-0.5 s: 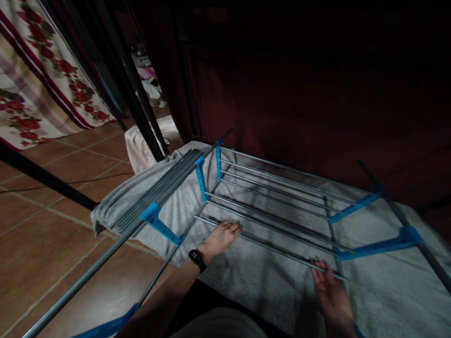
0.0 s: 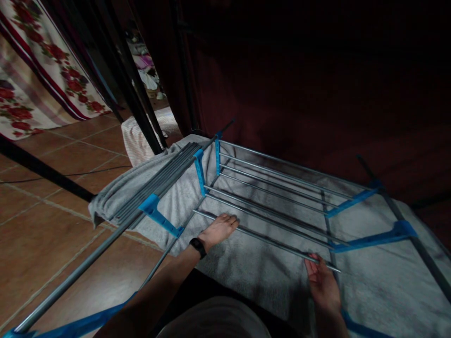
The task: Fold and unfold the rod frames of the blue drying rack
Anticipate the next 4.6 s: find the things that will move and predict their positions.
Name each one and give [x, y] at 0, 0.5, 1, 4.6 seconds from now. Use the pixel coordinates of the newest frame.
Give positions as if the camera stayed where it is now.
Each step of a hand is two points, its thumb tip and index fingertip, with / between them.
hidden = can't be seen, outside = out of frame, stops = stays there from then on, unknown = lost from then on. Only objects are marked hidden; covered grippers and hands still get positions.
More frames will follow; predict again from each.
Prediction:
gray metal rod: [256, 237] [255, 236] [254, 232] [248, 226]
left hand: [232, 228]/[238, 227] [233, 231]/[238, 229] [234, 229]/[236, 226] [202, 195]/[199, 194]

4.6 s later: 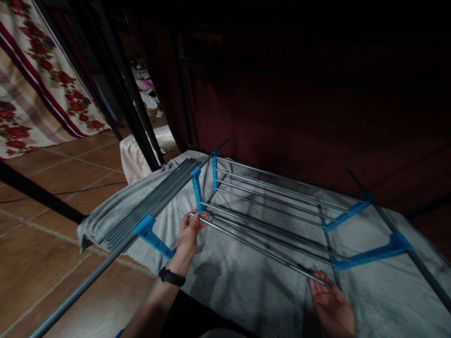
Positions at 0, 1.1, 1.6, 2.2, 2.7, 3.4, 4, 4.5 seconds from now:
gray metal rod: [247, 244] [257, 242] [257, 243] [260, 249] [267, 252] [272, 255] [271, 254] [271, 250]

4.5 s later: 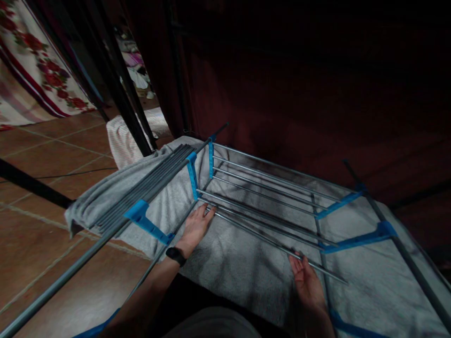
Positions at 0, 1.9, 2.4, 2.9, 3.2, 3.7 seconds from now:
gray metal rod: [264, 236] [264, 225] [264, 226] [264, 225] [264, 227] [265, 232]
right hand: [304, 257]/[301, 259] [339, 236]/[338, 235] [340, 237]/[339, 241] [341, 235]/[337, 239] [340, 236]/[335, 240] [357, 243]/[341, 246]

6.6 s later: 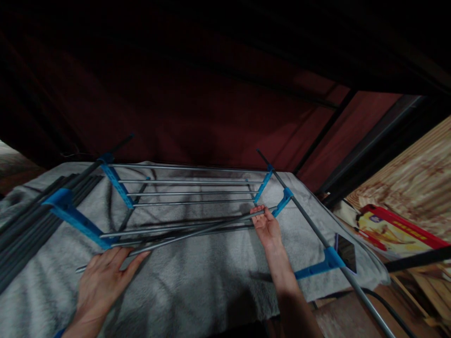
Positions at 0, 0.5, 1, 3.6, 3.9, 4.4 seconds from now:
gray metal rod: [200, 231] [199, 230] [196, 226] [191, 219] [185, 210] [201, 211]
right hand: [263, 207]/[265, 207] [263, 209]/[265, 208] [263, 209]/[265, 208] [281, 204]/[282, 199] [280, 203]/[282, 196] [282, 202]/[285, 192]

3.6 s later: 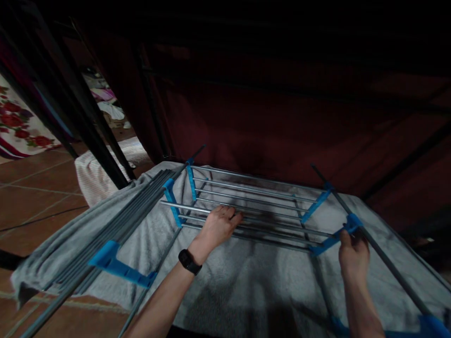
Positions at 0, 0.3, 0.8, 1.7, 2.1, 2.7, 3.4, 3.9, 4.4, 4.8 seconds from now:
gray metal rod: [241, 219] [238, 209] [251, 214] [251, 209] [251, 206] [247, 210] [248, 208] [252, 210] stops
left hand: [239, 220]/[239, 217] [231, 212]/[231, 207] [241, 216]/[241, 211] [242, 212]/[243, 206] [244, 208]/[244, 202] [239, 213]/[244, 209] [240, 214]/[241, 210] [202, 156]/[200, 155] [186, 184]/[179, 184] [185, 183]/[179, 188]
right hand: [342, 231]/[343, 225] [342, 228]/[344, 221] [345, 228]/[350, 217] [345, 229]/[350, 218] [343, 229]/[348, 218] [323, 245]/[340, 237] [257, 217]/[247, 207] [256, 215]/[249, 208] [257, 214]/[249, 207] [249, 215]/[240, 206]

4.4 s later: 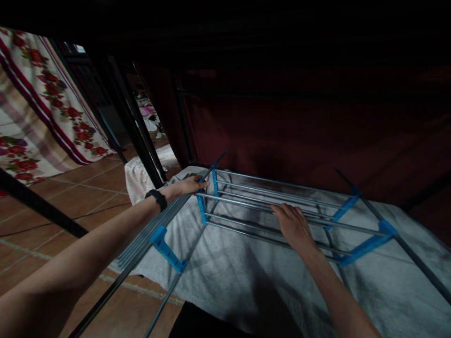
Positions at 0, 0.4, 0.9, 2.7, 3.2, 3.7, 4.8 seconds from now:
left hand: [212, 184]/[206, 185] [212, 184]/[206, 187] [211, 181]/[206, 188] [210, 176]/[208, 188] [210, 177]/[205, 188] [210, 180]/[202, 184] [267, 210]/[262, 207]
right hand: [277, 214]/[269, 207] [269, 215]/[260, 206] [222, 203]/[217, 199] [205, 195]/[204, 193] [208, 195]/[205, 194] [232, 205]/[231, 192] [286, 211]/[284, 210]

